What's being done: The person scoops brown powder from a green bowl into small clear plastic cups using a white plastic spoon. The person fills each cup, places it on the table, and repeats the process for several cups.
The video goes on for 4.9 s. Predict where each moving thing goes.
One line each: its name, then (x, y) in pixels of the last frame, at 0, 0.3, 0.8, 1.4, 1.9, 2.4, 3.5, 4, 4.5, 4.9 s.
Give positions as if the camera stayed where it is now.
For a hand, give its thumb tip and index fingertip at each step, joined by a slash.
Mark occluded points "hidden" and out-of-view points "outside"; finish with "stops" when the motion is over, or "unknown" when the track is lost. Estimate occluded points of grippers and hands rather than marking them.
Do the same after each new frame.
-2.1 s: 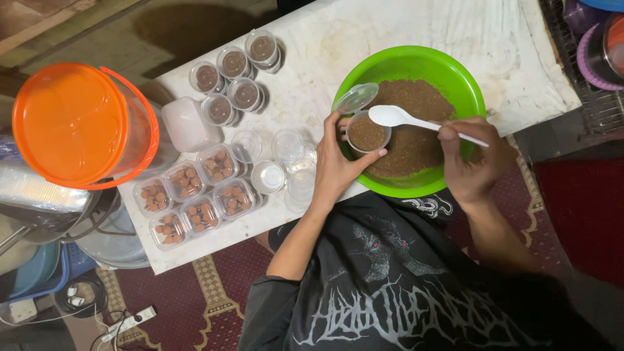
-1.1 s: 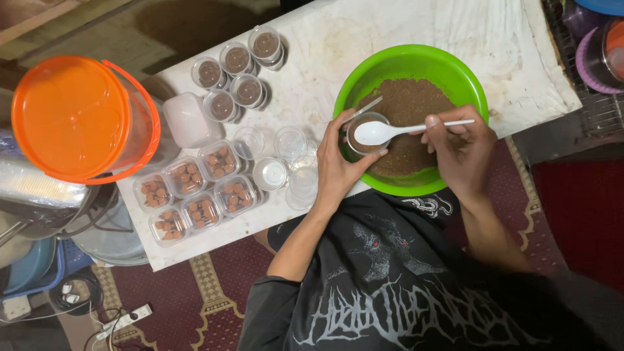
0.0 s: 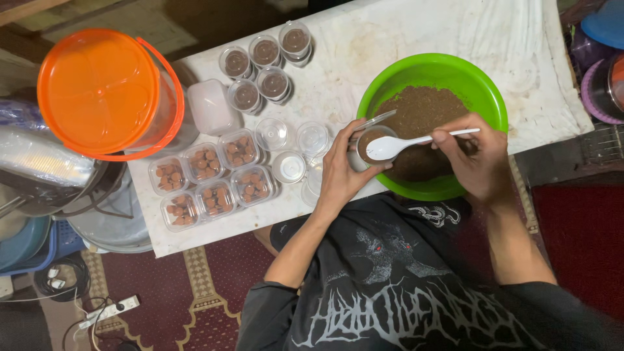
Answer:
white plastic spoon: (411, 141) (411, 138) (407, 134) (399, 142) (456, 125) (437, 153) hidden hidden hidden (428, 160)
clear plastic cup with hinged lid: (376, 146) (376, 145) (378, 142) (368, 148) (356, 155) (359, 162) (388, 160) (384, 166) (383, 175) (388, 179)
left hand: (394, 165)/(363, 118) (394, 165)/(362, 115) (396, 165)/(361, 111) (387, 170)/(350, 120) (373, 173)/(346, 138) (373, 186)/(352, 152) (383, 181)/(393, 172) (375, 190)/(384, 177) (379, 204)/(382, 184) (384, 204)/(395, 194)
right hand: (436, 133)/(439, 135) (434, 128)/(437, 130) (435, 120)/(435, 124) (430, 132)/(433, 135) (498, 126)/(494, 131) (447, 153)/(456, 153) (399, 177)/(391, 160) (398, 187)/(386, 162) (393, 194)/(386, 171) (406, 198)/(391, 182)

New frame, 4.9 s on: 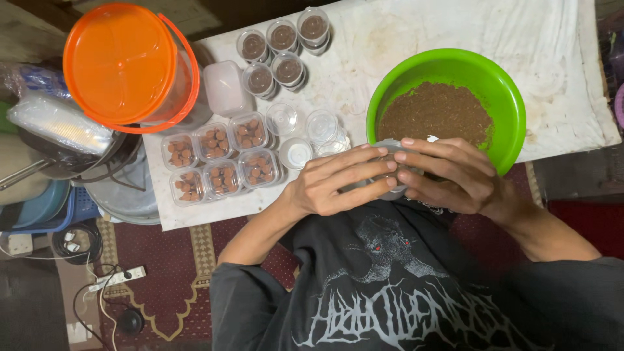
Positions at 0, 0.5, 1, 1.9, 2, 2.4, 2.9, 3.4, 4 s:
clear plastic cup with hinged lid: (390, 169) (396, 175) (380, 155) (368, 143) (368, 143) (358, 135) (350, 135) (333, 83) (323, 67)
left hand: (383, 194)/(395, 184) (397, 222)/(399, 193) (378, 145)/(384, 125) (352, 125)/(365, 116) (355, 125)/(353, 107) (355, 138)/(354, 109) (354, 144)/(332, 100) (318, 131)/(294, 106) (294, 127)/(277, 110)
right hand: (407, 190)/(393, 173) (410, 192)/(402, 192) (392, 182)/(384, 162) (365, 165)/(368, 119) (367, 162)/(371, 121) (363, 154)/(368, 117) (344, 160)/(347, 101) (332, 104)/(331, 59) (327, 85)/(328, 50)

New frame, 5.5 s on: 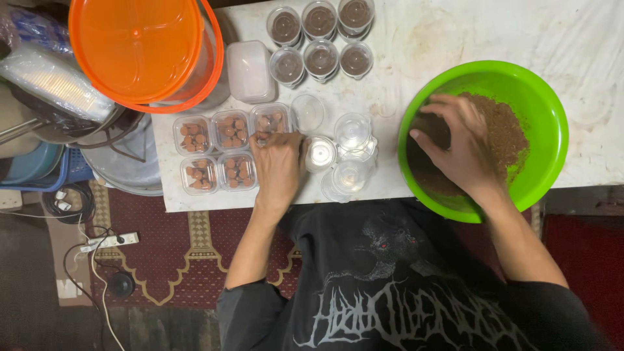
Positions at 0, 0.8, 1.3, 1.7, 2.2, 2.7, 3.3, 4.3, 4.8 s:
white plastic spoon: (488, 186) (488, 186) (488, 186) (488, 186) (476, 172) (467, 154) (519, 114) (466, 153) (462, 143)
clear plastic cup with hinged lid: (319, 153) (373, 156) (434, 161) (442, 165) (423, 153) (416, 160) (394, 163) (392, 166) (420, 186)
left hand: (306, 143)/(301, 147) (363, 142)/(358, 141) (441, 197)/(434, 142) (447, 191)/(440, 145) (434, 174)/(418, 133) (429, 183)/(413, 139) (408, 185)/(387, 142) (407, 192)/(386, 141) (430, 208)/(420, 166)
right hand: (415, 133)/(422, 112) (404, 165)/(405, 137) (453, 162)/(449, 142) (479, 171)/(469, 148) (480, 181)/(488, 181) (477, 160)/(480, 154) (531, 119)/(527, 112) (475, 161)/(466, 153) (451, 145)/(439, 138)

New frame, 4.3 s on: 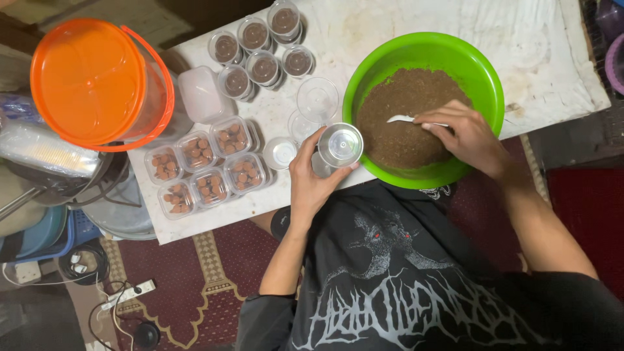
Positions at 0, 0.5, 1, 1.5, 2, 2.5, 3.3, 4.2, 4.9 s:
white plastic spoon: (413, 120) (406, 112) (436, 138) (402, 150) (430, 148) (402, 109) (418, 114) (413, 120) (448, 105)
clear plastic cup with hinged lid: (339, 146) (372, 159) (366, 155) (363, 156) (365, 152) (356, 151) (353, 149) (358, 149) (374, 124)
left hand: (358, 166)/(327, 124) (384, 176)/(367, 140) (379, 173)/(357, 137) (381, 175)/(354, 133) (381, 172)/(358, 132) (373, 167)/(348, 132) (367, 165)/(349, 134) (372, 167)/(347, 126) (388, 142)/(366, 109)
right hand: (424, 126)/(415, 121) (397, 116)/(386, 113) (449, 144)/(441, 137) (409, 154)/(402, 147) (434, 143)/(434, 142) (419, 120)/(410, 112) (434, 125)/(423, 118) (420, 118)/(414, 116) (472, 109)/(463, 106)

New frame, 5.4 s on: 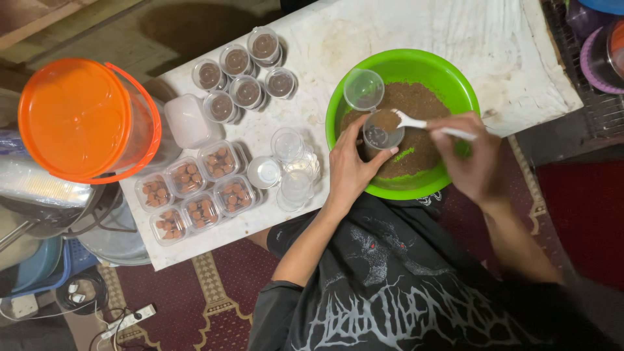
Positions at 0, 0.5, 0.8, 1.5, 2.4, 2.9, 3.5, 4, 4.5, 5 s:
white plastic spoon: (419, 124) (451, 118) (429, 134) (416, 127) (395, 141) (406, 137) (449, 117) (396, 124) (426, 121) (409, 127)
clear plastic cup with hinged lid: (382, 131) (370, 133) (349, 135) (349, 142) (370, 135) (370, 138) (336, 143) (335, 148) (355, 140) (373, 136)
left hand: (396, 149)/(372, 118) (382, 148)/(358, 118) (367, 152)/(332, 120) (366, 158)/(333, 124) (389, 153)/(359, 117) (387, 154)/(358, 119) (352, 157)/(323, 129) (354, 161)/(319, 129) (373, 155)/(340, 121) (389, 153)/(359, 119)
right hand: (437, 136)/(429, 131) (469, 123)/(470, 121) (437, 133)/(437, 132) (428, 126)/(426, 121) (412, 154)/(405, 154) (430, 138)/(428, 134) (467, 116)/(474, 116) (403, 126)/(405, 117) (442, 119)/(445, 111) (429, 130)/(434, 127)

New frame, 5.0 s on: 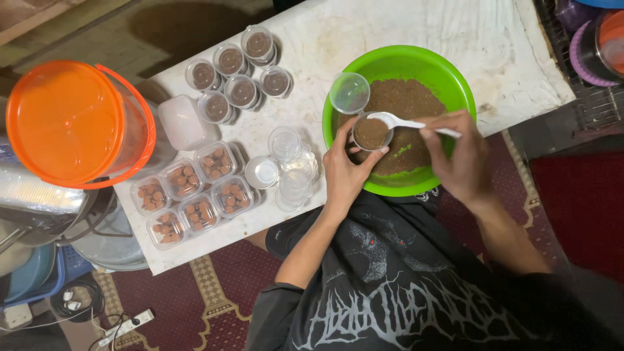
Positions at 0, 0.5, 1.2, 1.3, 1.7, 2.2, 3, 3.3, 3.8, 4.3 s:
white plastic spoon: (408, 124) (395, 136) (390, 143) (392, 142) (406, 128) (400, 137) (401, 128) (398, 132) (394, 136) (394, 139)
clear plastic cup with hinged lid: (371, 133) (367, 135) (360, 142) (360, 145) (354, 144) (362, 138) (370, 137) (370, 136) (365, 133) (363, 139)
left hand: (388, 149)/(357, 116) (383, 150)/(353, 117) (377, 157)/(345, 124) (376, 159)/(344, 125) (368, 158)/(343, 129) (381, 153)/(347, 120) (386, 150)/(356, 120) (387, 151)/(356, 120) (383, 150)/(351, 117) (380, 156)/(349, 120)
right hand: (427, 126)/(433, 123) (418, 134)/(425, 132) (412, 136)/(418, 136) (414, 135)/(420, 133) (432, 128)/(443, 119) (419, 145)/(426, 146) (425, 127)/(433, 126) (422, 132)/(428, 129) (417, 136)/(422, 133) (417, 136)/(424, 135)

